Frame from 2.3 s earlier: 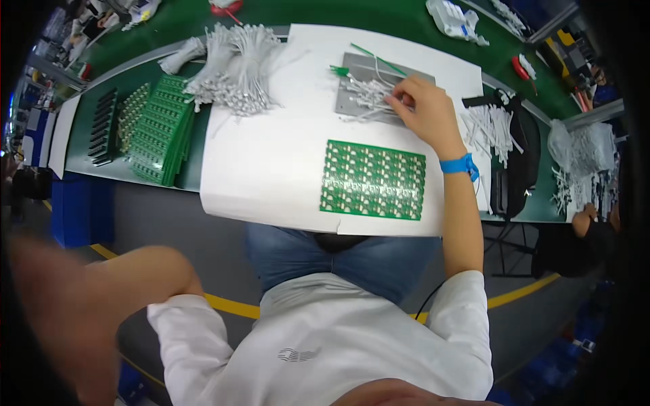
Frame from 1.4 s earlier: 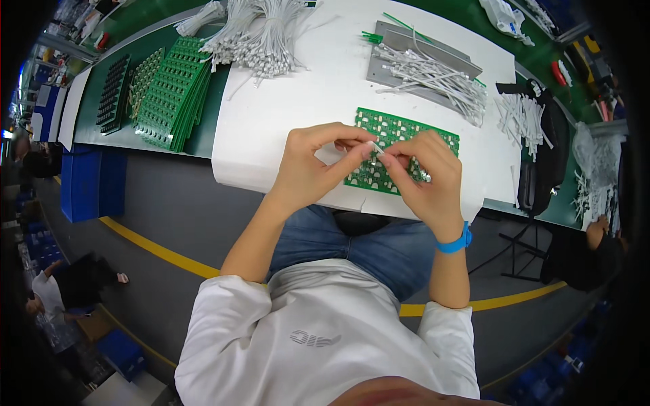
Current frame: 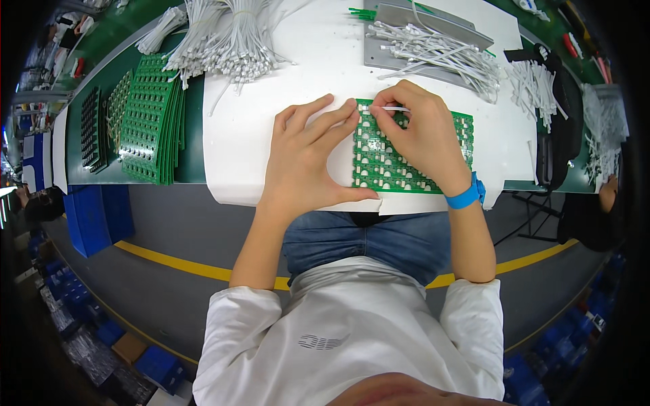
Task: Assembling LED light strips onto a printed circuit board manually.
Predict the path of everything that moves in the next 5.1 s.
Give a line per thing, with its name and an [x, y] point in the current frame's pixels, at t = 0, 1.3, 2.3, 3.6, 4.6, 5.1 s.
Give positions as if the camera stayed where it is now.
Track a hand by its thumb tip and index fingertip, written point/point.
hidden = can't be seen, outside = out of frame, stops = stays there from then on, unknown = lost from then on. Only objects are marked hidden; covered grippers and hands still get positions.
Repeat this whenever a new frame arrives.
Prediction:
short white connector wire: [401, 110] [422, 100] stops
short white connector wire: hidden hidden [388, 139] [391, 115] [400, 112] [404, 110]
left hand: [370, 193]/[357, 118] [369, 182]/[360, 111] [340, 140]/[340, 137] [368, 186]/[355, 123] [370, 184]/[355, 124] [374, 178]/[360, 124]
right hand: [376, 112]/[378, 107] [458, 56]/[462, 45] [367, 143]/[367, 133] [376, 117]/[382, 112] [380, 118]/[381, 107] [392, 71]/[397, 69]

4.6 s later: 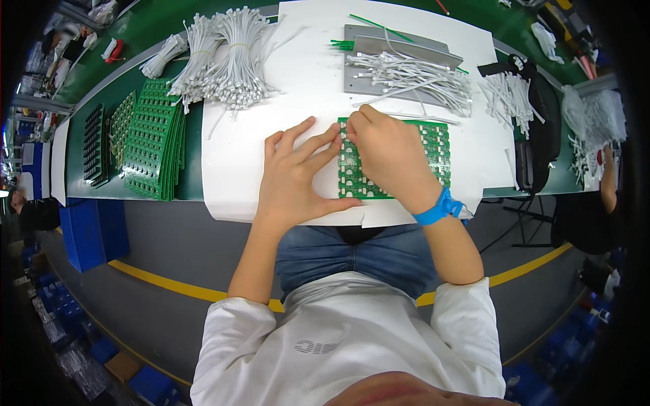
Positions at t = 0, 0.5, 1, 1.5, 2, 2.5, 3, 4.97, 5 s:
short white connector wire: [398, 135] [411, 135] stops
short white connector wire: hidden hidden [381, 147] [364, 142] [376, 142] [388, 142] [388, 142] hidden hidden
left hand: [355, 201]/[339, 146] [359, 195]/[344, 146] [354, 193]/[349, 155] [354, 196]/[346, 160] [355, 197]/[346, 161] [353, 193]/[346, 157] stops
right hand: [363, 140]/[362, 129] [372, 96]/[376, 94] [360, 145]/[364, 141] [357, 144]/[363, 140] [357, 153]/[359, 140] [385, 114]/[389, 108] [386, 117]/[386, 111] [359, 146]/[364, 141] [359, 147]/[364, 142]

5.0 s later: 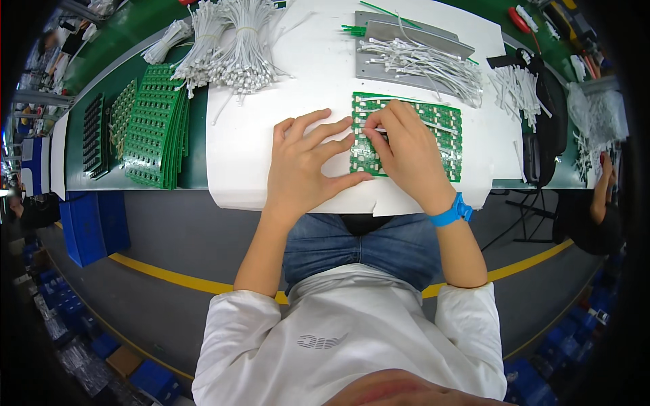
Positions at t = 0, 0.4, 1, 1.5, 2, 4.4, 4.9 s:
short white connector wire: [381, 130] [377, 133] [376, 135] [391, 129] [388, 124] [390, 114] [382, 111]
left hand: [362, 176]/[350, 145] [357, 178]/[349, 145] [360, 178]/[351, 149] [372, 175]/[360, 144] [374, 172]/[362, 141] unknown
right hand: [368, 134]/[373, 129] [366, 134]/[371, 132] [370, 139]/[374, 136] [383, 129]/[382, 129] [380, 125]/[385, 127] [378, 112]/[380, 111] [370, 115]/[375, 115]

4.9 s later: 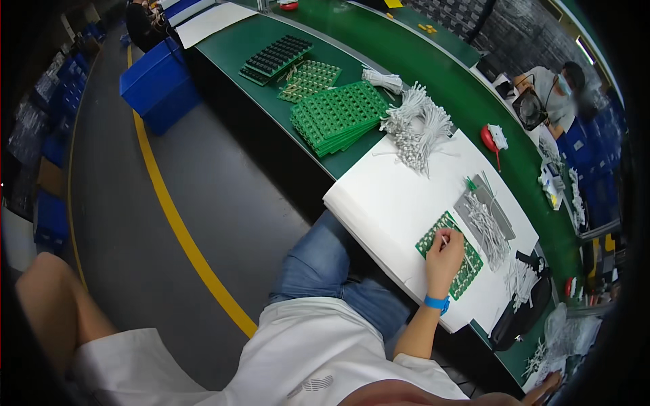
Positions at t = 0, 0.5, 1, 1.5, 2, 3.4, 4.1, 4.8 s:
short white connector wire: [445, 241] [440, 239] [444, 242] hidden hidden hidden [437, 231] [456, 249]
right hand: [437, 238]/[439, 240] [434, 233]/[435, 233] [438, 237]/[439, 237] [437, 232]/[438, 233] [438, 232]/[441, 233] [433, 235]/[434, 235] [429, 227]/[432, 231] [445, 254]/[460, 246]

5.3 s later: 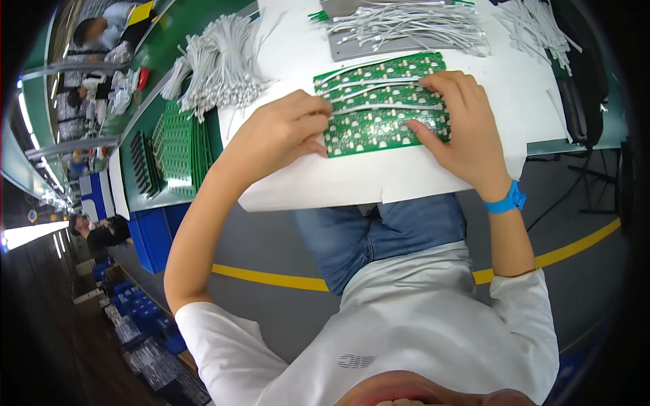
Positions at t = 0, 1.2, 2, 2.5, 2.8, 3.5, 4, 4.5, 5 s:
short white connector wire: hidden hidden hidden [363, 129] [374, 126] [355, 122] [374, 124] [372, 109] [378, 112]
left hand: [321, 149]/[302, 133] [317, 141]/[323, 123] [345, 150]/[324, 120] [341, 145]/[337, 128] [339, 143]/[336, 129] [344, 149]/[331, 124] [344, 136]/[341, 129] [347, 120]/[345, 118] [351, 123]/[349, 121]
right hand: [414, 122]/[423, 85] [424, 101]/[430, 78] [400, 39]/[391, 31] [355, 136]/[355, 128] [358, 133]/[357, 126] [345, 125]/[344, 119] [359, 128]/[356, 122] [361, 107]/[362, 104] [371, 110]/[368, 105]

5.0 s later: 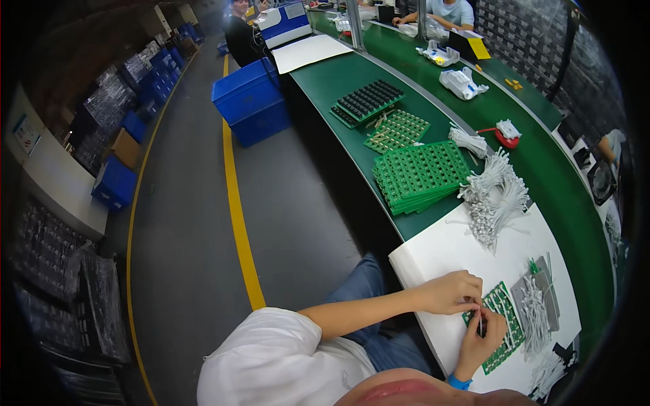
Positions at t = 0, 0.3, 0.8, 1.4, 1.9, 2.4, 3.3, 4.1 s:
left hand: [473, 311]/[472, 308] [471, 308]/[471, 305] [474, 308]/[475, 305] [476, 309]/[478, 304] [476, 310]/[478, 304] [476, 310]/[478, 305] [474, 303]/[476, 298] [456, 309]/[474, 293]

